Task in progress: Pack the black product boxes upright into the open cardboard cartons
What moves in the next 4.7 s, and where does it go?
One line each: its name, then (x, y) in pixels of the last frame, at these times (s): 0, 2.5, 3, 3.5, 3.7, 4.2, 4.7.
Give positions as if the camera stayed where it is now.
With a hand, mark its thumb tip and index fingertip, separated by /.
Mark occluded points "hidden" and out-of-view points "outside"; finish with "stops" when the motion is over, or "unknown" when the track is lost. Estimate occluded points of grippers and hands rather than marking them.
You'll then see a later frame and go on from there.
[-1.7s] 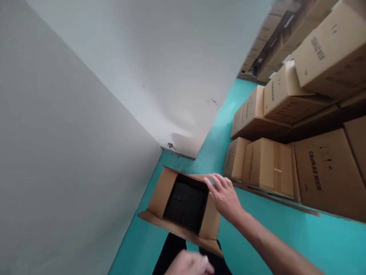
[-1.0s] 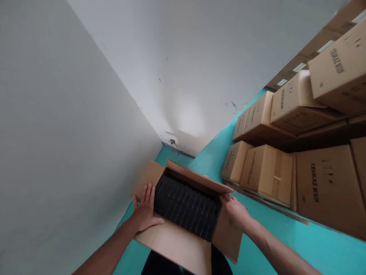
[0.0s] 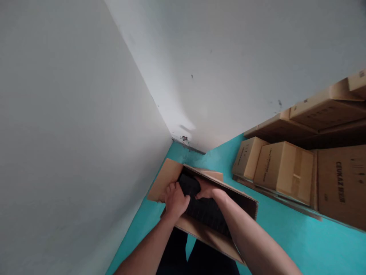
bunch of seven black product boxes: (190, 191) (297, 194) (306, 171) (302, 175) stops
bunch of five black product boxes: (220, 216) (220, 216) (220, 216) (220, 216) (223, 209) (223, 209) (270, 197)
left hand: (185, 194)/(178, 184) (304, 184)/(299, 167) (316, 153)/(311, 148) (268, 199)/(258, 202) (221, 192)/(216, 188) (229, 197)/(227, 196) unknown
right hand: (196, 199)/(192, 176) (352, 225)/(348, 217) (323, 185)/(325, 188) (252, 236)/(240, 212) (241, 218)/(242, 204) (240, 206)/(242, 201) unknown

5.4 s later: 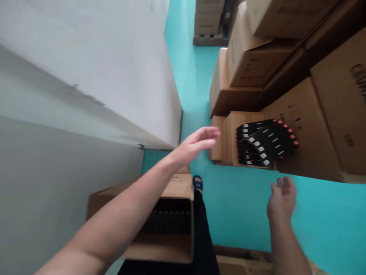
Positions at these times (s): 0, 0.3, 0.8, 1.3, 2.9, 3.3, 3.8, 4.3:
bunch of six black product boxes: (157, 223) (157, 223) (153, 219) (156, 216) (147, 217) (132, 232) (174, 211) (246, 174)
left hand: (217, 144)/(220, 134) (107, 229)/(117, 224) (115, 249)/(126, 220) (132, 243)/(142, 216) (109, 235)/(122, 210) (88, 249)/(86, 235) unknown
right hand: (274, 181)/(286, 177) (175, 256)/(180, 229) (154, 250)/(162, 219) (151, 231)/(160, 205) (133, 229)/(139, 211) (110, 242)/(125, 231) unknown

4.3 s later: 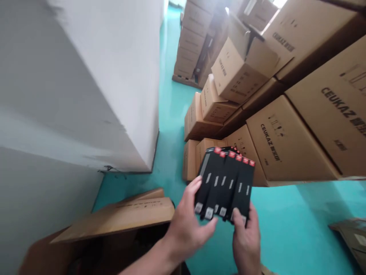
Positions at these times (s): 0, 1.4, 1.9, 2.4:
bunch of six black product boxes: (225, 186) (240, 167) stops
bunch of black product boxes: hidden (130, 270) outside outside
left hand: (210, 215)/(199, 181) outside outside/(110, 274) outside/(106, 261)
right hand: (234, 206)/(241, 195) (142, 269)/(137, 253) unknown

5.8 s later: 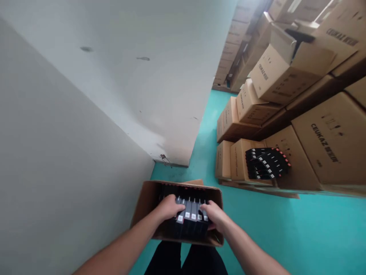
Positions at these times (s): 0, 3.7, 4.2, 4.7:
bunch of six black product boxes: (192, 212) (195, 208) (192, 201) hidden
left hand: (182, 207)/(180, 206) (184, 203)/(195, 196) (191, 197)/(198, 193) (272, 146)/(269, 144)

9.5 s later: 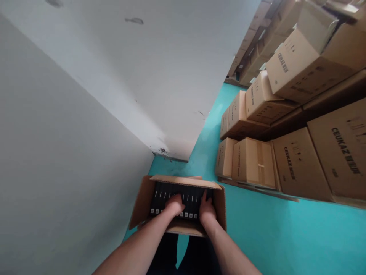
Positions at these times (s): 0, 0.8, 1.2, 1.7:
open cardboard carton: (182, 205) (177, 212) (176, 197) (173, 203)
left hand: (186, 204)/(184, 203) (147, 257)/(156, 237) (180, 178)/(174, 162) (142, 201)/(144, 203)
right hand: (207, 205)/(206, 190) (218, 208)/(219, 198) (194, 216)/(193, 195) (188, 195)/(188, 193)

